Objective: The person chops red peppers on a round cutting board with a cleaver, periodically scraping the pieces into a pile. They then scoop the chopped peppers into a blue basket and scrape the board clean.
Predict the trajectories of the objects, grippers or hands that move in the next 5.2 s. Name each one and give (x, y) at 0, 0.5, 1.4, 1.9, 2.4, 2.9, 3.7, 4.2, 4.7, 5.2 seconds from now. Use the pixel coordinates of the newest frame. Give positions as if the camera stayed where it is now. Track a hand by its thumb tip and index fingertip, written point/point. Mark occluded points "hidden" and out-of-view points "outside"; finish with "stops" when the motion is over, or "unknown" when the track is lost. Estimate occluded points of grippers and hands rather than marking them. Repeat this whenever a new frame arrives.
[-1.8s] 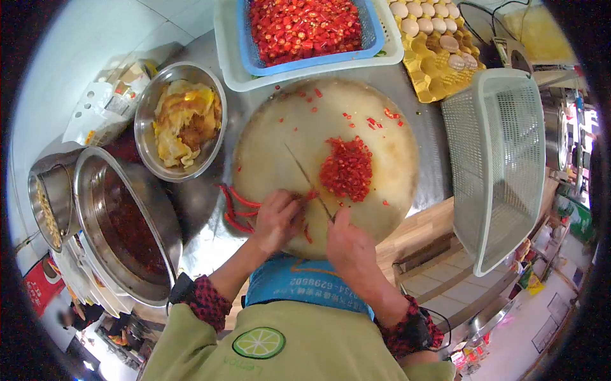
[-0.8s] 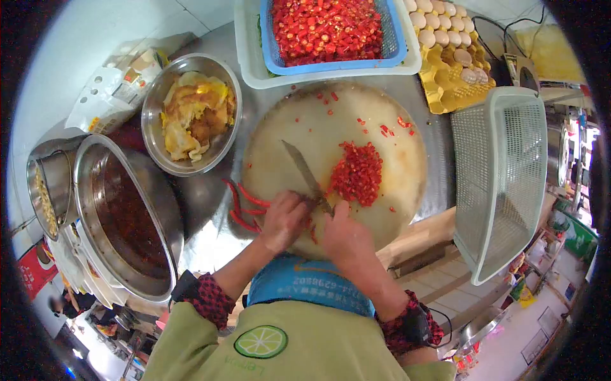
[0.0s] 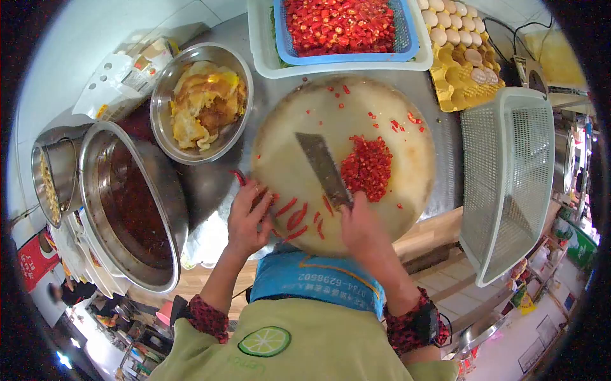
steel cleaver: (323, 170) (358, 161) (357, 163) (338, 149) (334, 150) (327, 166) (328, 171) (340, 167) (325, 176) (320, 183)
pile of chopped red peppers: (368, 168) (384, 163) (367, 165) stops
bunch of red chili peppers: (297, 218) (303, 211) (336, 188) (335, 180) (332, 180) (329, 186) (325, 188) (326, 187) (322, 187) (319, 186)
left hand: (262, 213)/(269, 194) (296, 216)/(291, 192) (331, 206)/(333, 187) (326, 202)/(330, 190) (326, 203)/(329, 188) (325, 205)/(330, 191) (321, 206)/(324, 189) (326, 209)/(324, 191) (320, 206)/(322, 195) (320, 205)/(322, 193)
right hand: (343, 210)/(352, 206) (367, 199)/(377, 195) (368, 213)/(376, 211) (356, 195)/(365, 194) (354, 197)/(362, 194) (346, 211)/(356, 210) (350, 220)/(357, 219) (351, 212)/(363, 208) (346, 223)/(352, 219) (342, 224)/(351, 221)

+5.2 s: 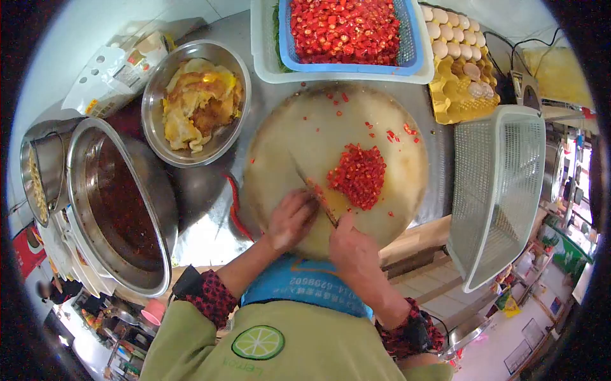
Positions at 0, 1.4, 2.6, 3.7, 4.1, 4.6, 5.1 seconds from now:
steel cleaver: (314, 190) (327, 192) (323, 171) (320, 182) (322, 165) (305, 181) (332, 180)
left hand: (313, 212)/(316, 201) (315, 212)/(319, 197) (315, 206)/(319, 196) (308, 209)/(312, 199) (309, 208)/(314, 197) (311, 208)/(313, 196) (290, 213)/(292, 202)
right hand: (336, 232)/(345, 229) (341, 227)/(350, 226) (339, 216)/(348, 215) (341, 231)/(348, 230) (337, 210)/(347, 209) (327, 228)/(334, 224) (344, 223)/(353, 219)

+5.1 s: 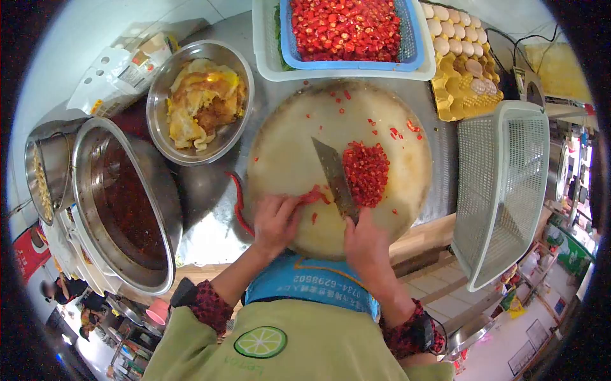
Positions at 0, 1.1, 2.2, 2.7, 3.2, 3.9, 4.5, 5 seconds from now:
steel cleaver: (335, 177) (313, 175) (308, 178) (300, 172) (289, 187) (300, 174) (306, 191) (302, 195)
bunch of red chili peppers: (310, 197) (315, 197) (311, 200) (310, 205) (299, 205) (296, 202) hidden hidden
left hand: (294, 211)/(296, 199) (314, 209)/(315, 201) (309, 216)/(307, 206) (307, 215)/(306, 206) (303, 216)/(301, 205) (301, 218)/(299, 209) (312, 220)/(310, 214) (239, 199)/(231, 197)
right hand: (347, 221)/(357, 216) (334, 219)/(344, 217) (330, 224)/(338, 221) (322, 216)/(334, 214) (318, 230)/(327, 227) (320, 212)/(331, 209) (333, 234)/(341, 229) (325, 231)/(334, 225)

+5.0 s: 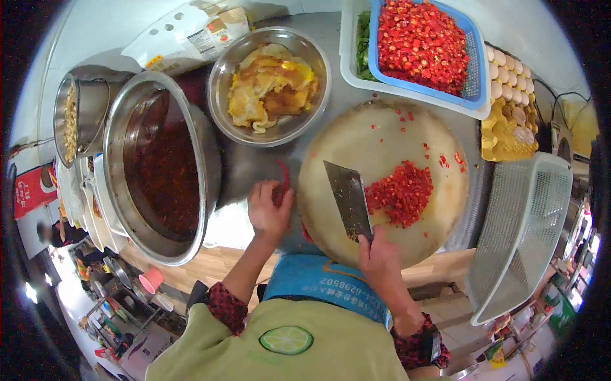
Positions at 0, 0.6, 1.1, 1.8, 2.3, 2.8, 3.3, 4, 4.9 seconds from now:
steel cleaver: (349, 200) (378, 194) (370, 197) (398, 205) (399, 203) (395, 202) (370, 194) (380, 183) (351, 185)
pile of chopped red peppers: (402, 193) (414, 191) stops
long red chili peppers: (282, 188) (280, 209) (294, 218) (276, 191) (274, 186) (362, 212) (361, 208) (362, 209) (352, 205)
left hand: (286, 190)/(279, 186) (285, 219)/(275, 206) (298, 233)/(287, 211) (273, 208)/(272, 190) (273, 199)/(273, 181) (353, 230)/(362, 208) (352, 221)/(354, 215) (356, 222)/(358, 213) (348, 223)/(351, 215)
right hand: (364, 238)/(372, 235) (382, 230)/(392, 221) (376, 236)/(387, 229) (399, 240)/(406, 233) (399, 239)/(406, 228) (394, 249)/(400, 245) (373, 240)/(380, 239) (379, 232)/(388, 228) (365, 232)/(371, 231)

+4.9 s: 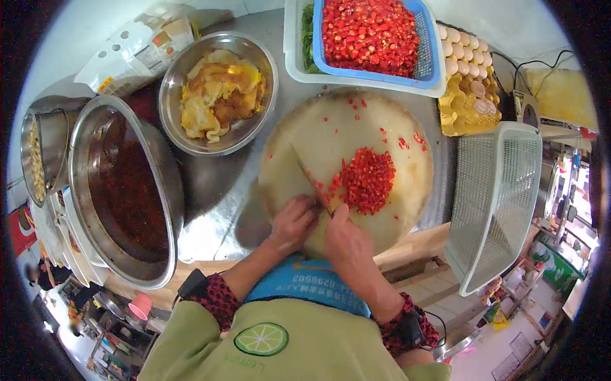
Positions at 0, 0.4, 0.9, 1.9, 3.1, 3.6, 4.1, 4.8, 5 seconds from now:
steel cleaver: (311, 180) (309, 185) (312, 202) (311, 207) (331, 185) (393, 166) (398, 156) (393, 205) (385, 197)
pile of chopped red peppers: (368, 180) (368, 180) (368, 180) (368, 180) (368, 180) (378, 186) (379, 188) (368, 194) (374, 192)
long red chili peppers: (316, 200) (314, 200) (311, 205) (307, 211) hidden hidden hidden hidden hidden
left hand: (314, 218)/(316, 210) (315, 218)/(316, 210) (310, 223)/(311, 211) (302, 227)/(303, 218) (308, 218)/(306, 212) (346, 177)/(338, 143) (373, 152)/(380, 128) (382, 223)/(369, 170) (391, 221)/(384, 180)
right hand: (333, 225)/(339, 223) (331, 225)/(338, 224) (333, 243)/(341, 243) (330, 246)/(340, 244) (344, 229)/(352, 225) (403, 211)/(410, 207) (412, 205)/(417, 196) (386, 233)/(386, 238) (377, 228)/(376, 231)

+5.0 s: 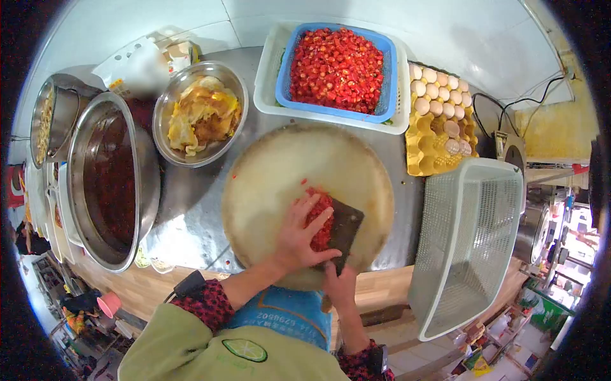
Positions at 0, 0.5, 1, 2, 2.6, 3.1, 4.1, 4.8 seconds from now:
steel cleaver: (342, 231) (358, 231) (392, 79) (378, 194) (391, 241) (341, 251) (350, 208) (427, 62)
pile of chopped red peppers: (321, 221) (339, 223) (367, 51) hidden hidden hidden hidden hidden
left hand: (337, 251)/(330, 210) (352, 240)/(354, 212) (385, 72)/(383, 35) (326, 182)/(330, 164) (302, 197)/(309, 173) (291, 256)/(298, 229) (338, 219)/(334, 185) (345, 25)/(345, 14)
right hand: (330, 260)/(330, 264) (333, 267)/(333, 274) (367, 116)/(366, 127) (373, 236)/(378, 235) (375, 274)/(379, 274) (332, 289)/(334, 290) (326, 254)/(328, 261) (425, 108)/(415, 120)

